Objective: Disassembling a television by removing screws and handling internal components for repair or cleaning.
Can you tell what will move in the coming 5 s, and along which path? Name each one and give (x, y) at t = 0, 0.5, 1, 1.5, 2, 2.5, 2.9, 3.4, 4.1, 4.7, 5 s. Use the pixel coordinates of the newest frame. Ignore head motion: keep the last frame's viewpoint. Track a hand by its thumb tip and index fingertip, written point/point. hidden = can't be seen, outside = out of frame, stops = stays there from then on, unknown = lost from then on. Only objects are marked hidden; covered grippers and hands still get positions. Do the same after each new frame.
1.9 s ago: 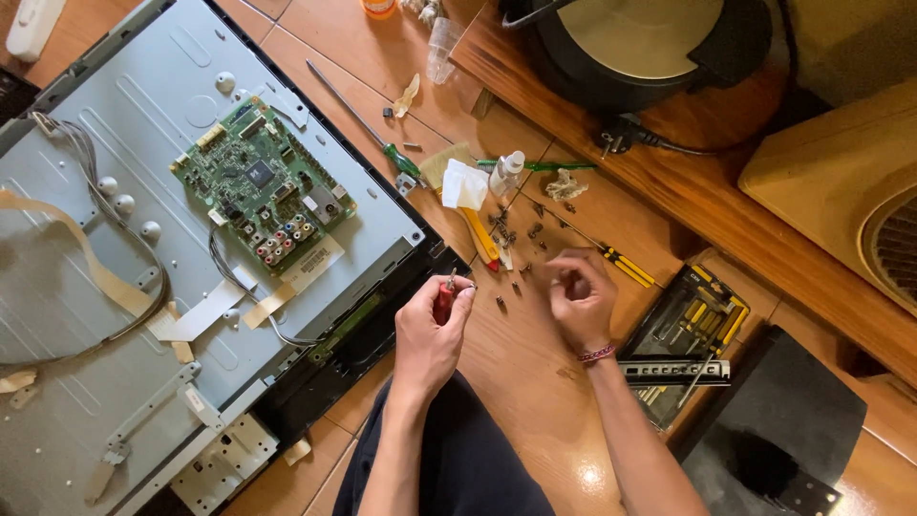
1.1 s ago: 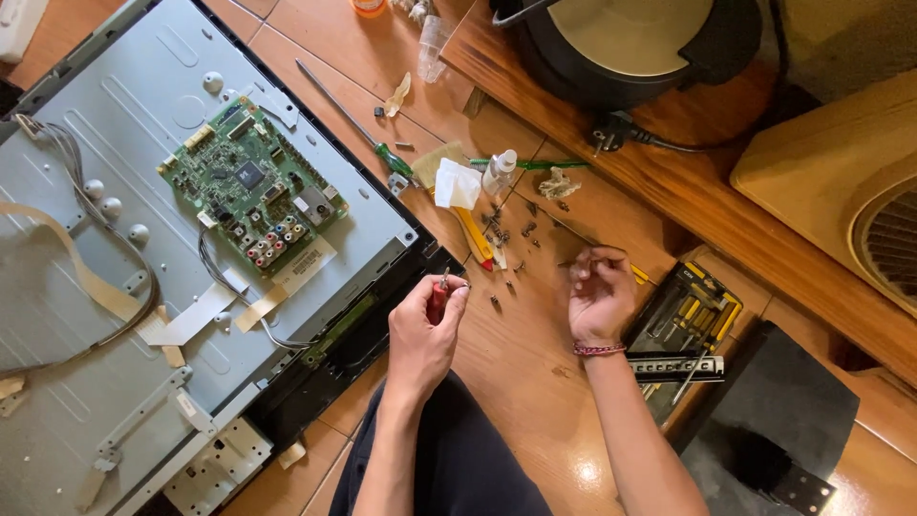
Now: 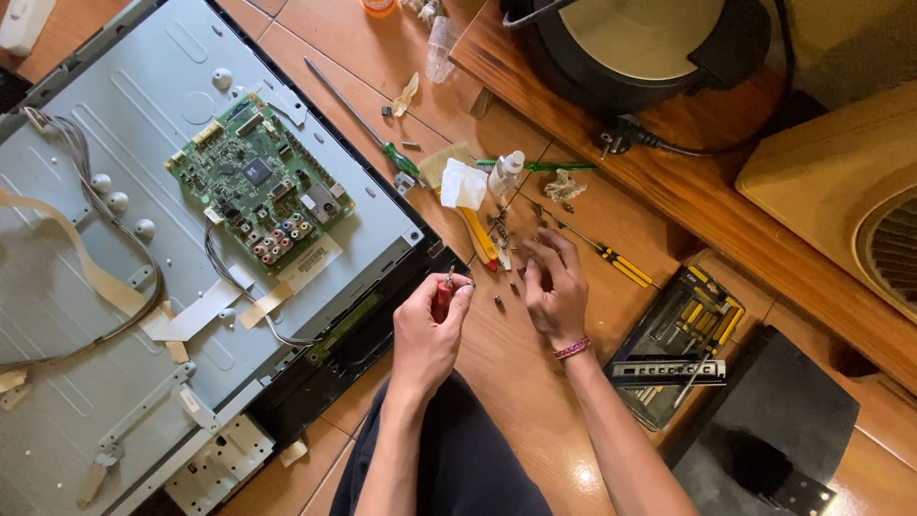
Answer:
right hand: (532, 261)/(523, 244) (527, 256)/(522, 242) (529, 253)/(526, 239) (520, 249)/(509, 231) (511, 249)/(505, 224) (510, 250)/(506, 217) (510, 248)/(507, 223) (505, 252)/(501, 219) (502, 251)/(511, 208) (514, 244)/(526, 209) (513, 246)/(523, 210)

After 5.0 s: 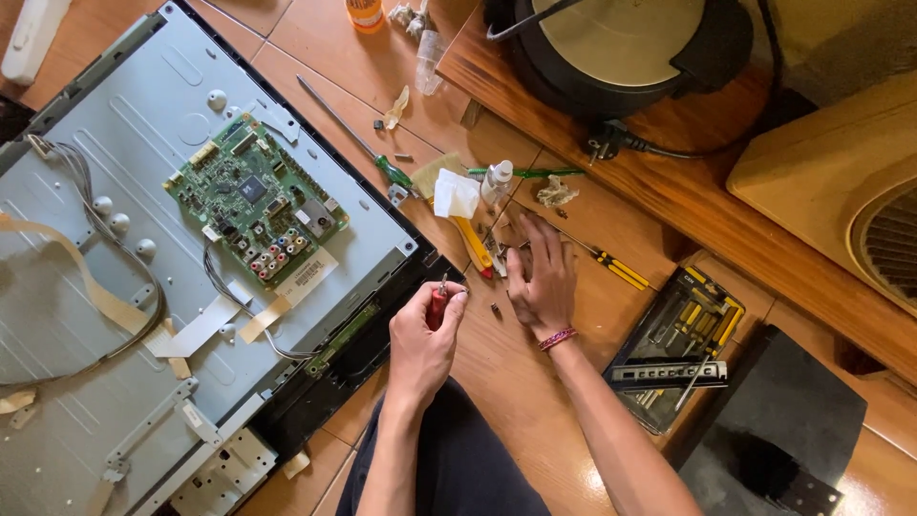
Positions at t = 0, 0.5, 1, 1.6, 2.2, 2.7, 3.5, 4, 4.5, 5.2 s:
right hand: (508, 252)/(517, 216) (508, 249)/(509, 221) (513, 247)/(517, 216) (510, 251)/(506, 221) (492, 216)/(502, 209) (508, 249)/(515, 236) (498, 265)/(489, 247) (550, 247)/(550, 227) (574, 231)/(576, 218) (568, 225)/(573, 220)

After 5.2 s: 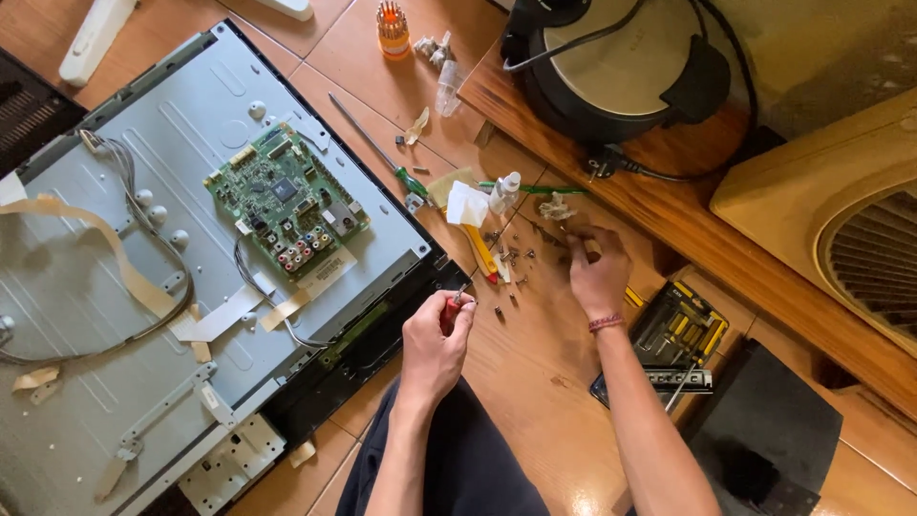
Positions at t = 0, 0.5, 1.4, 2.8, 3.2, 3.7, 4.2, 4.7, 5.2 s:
small red-handled screwdriver: (450, 311) (451, 314) (452, 311) outside outside outside (156, 440) (171, 392) (121, 421)
few small metal screws: hidden hidden hidden (454, 441) outside hidden hidden hidden hidden
left hand: (471, 308)/(473, 305) (471, 310)/(475, 306) (471, 308)/(473, 305) outside outside outside (129, 427)/(147, 436) (146, 390)/(168, 367) (89, 416)/(103, 409)
right hand: (569, 239)/(574, 234) (557, 268)/(561, 258) (534, 264)/(537, 254) (526, 383)/(439, 399) outside outside (99, 511)/outside (114, 492)/(108, 491) outside

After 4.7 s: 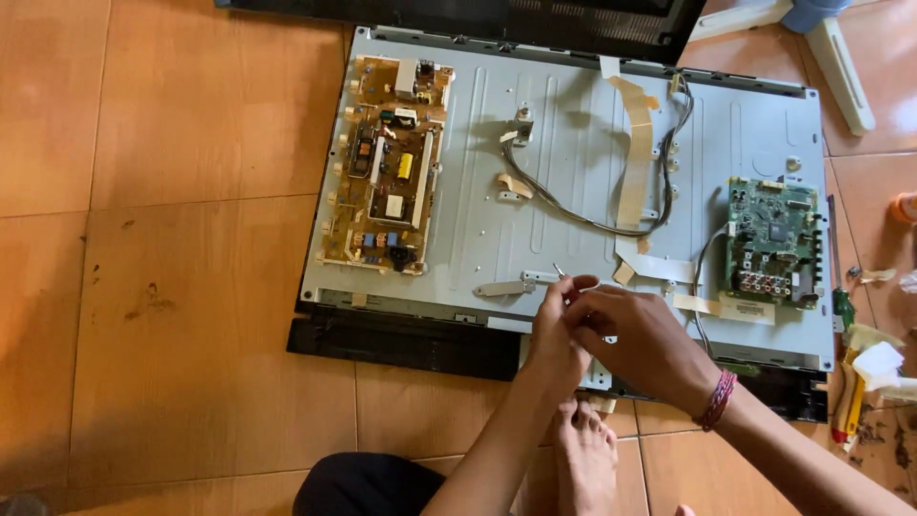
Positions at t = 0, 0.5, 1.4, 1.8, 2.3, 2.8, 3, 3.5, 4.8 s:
small red-handled screwdriver: (572, 294) (553, 282) (471, 255) (456, 253) (446, 252) (445, 253) (445, 253) (444, 256) (420, 236)
left hand: (563, 277)/(590, 279) (538, 259)/(556, 266) (465, 243)/(482, 260) (448, 244)/(468, 257) (437, 241)/(462, 251) (437, 241)/(460, 250) (436, 241)/(459, 251) (434, 244)/(458, 251) (385, 237)/(422, 230)
right hand: (580, 335)/(565, 327) (562, 339)/(556, 327) (462, 165)/(457, 161) (456, 169)/(451, 163) (455, 173)/(447, 164) (450, 166)/(449, 161) (449, 168)/(448, 159) (446, 175)/(444, 166) (443, 272)/(431, 255)

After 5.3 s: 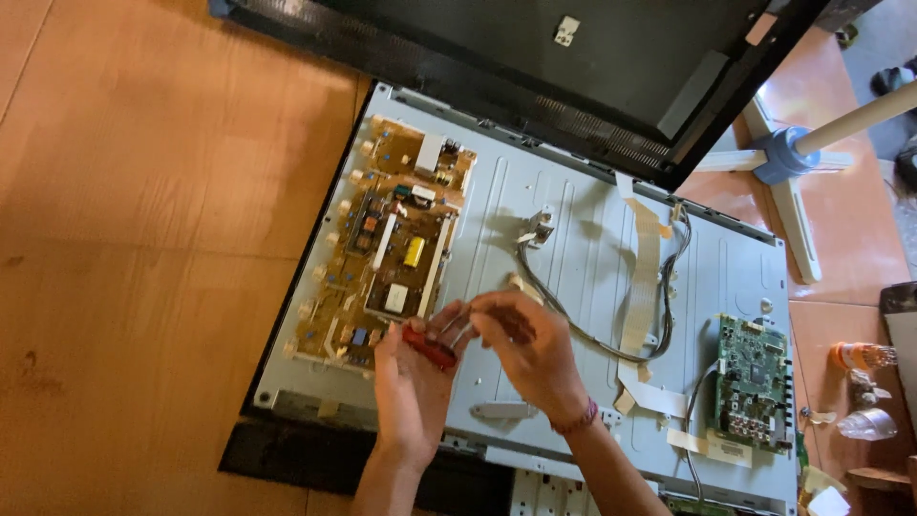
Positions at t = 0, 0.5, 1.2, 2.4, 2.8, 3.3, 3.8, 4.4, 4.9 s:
small red-handled screwdriver: (426, 345) (433, 349) (433, 349) (416, 373) (396, 382) (406, 385) (399, 390) stops
left hand: (392, 323)/(422, 336) (416, 329)/(434, 336) (413, 331)/(430, 340) (400, 375)/(420, 364) (385, 385)/(402, 372) (410, 387)/(418, 385) (418, 398)/(412, 396) (394, 390)/(408, 390) (394, 391)/(410, 387)
right hand: (474, 327)/(472, 311) (473, 224)/(471, 211) (474, 238)/(460, 219) (479, 156)/(466, 161) (479, 158)/(475, 154) stops

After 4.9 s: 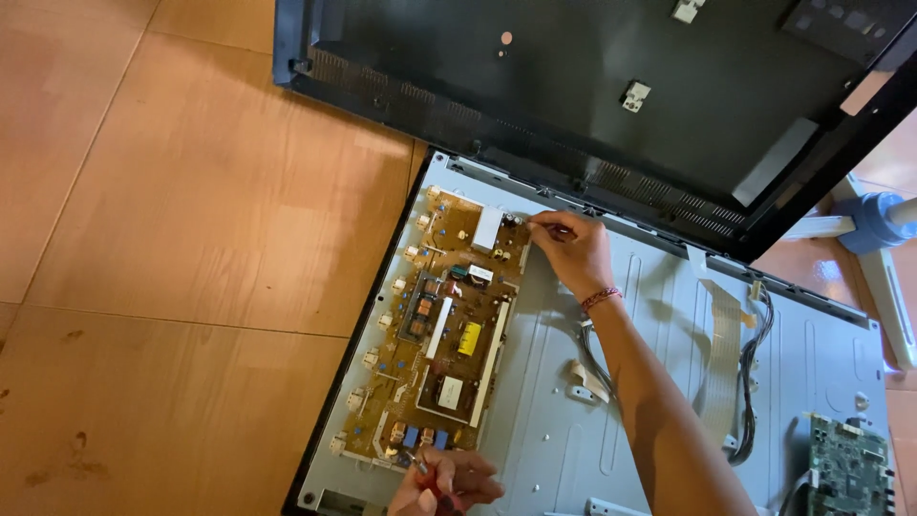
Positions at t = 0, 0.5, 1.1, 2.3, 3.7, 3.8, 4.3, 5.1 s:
small red-handled screwdriver: (430, 483) (436, 462) (551, 320) (517, 309) (497, 296) (501, 291) (499, 295) hidden
left hand: (427, 492)/(445, 484) (416, 442)/(441, 454) (534, 314)/(537, 313) (469, 333)/(467, 308) (433, 328)/(458, 305) (431, 339)/(452, 310) (418, 407)/(406, 375) (410, 406)/(398, 375)
right hand: (533, 230)/(531, 221) (540, 247)/(535, 222) (544, 360)/(531, 294) (522, 314)/(510, 305) (497, 300)/(509, 306) (498, 294)/(515, 304) (485, 299)/(489, 266) (471, 296)/(496, 283)

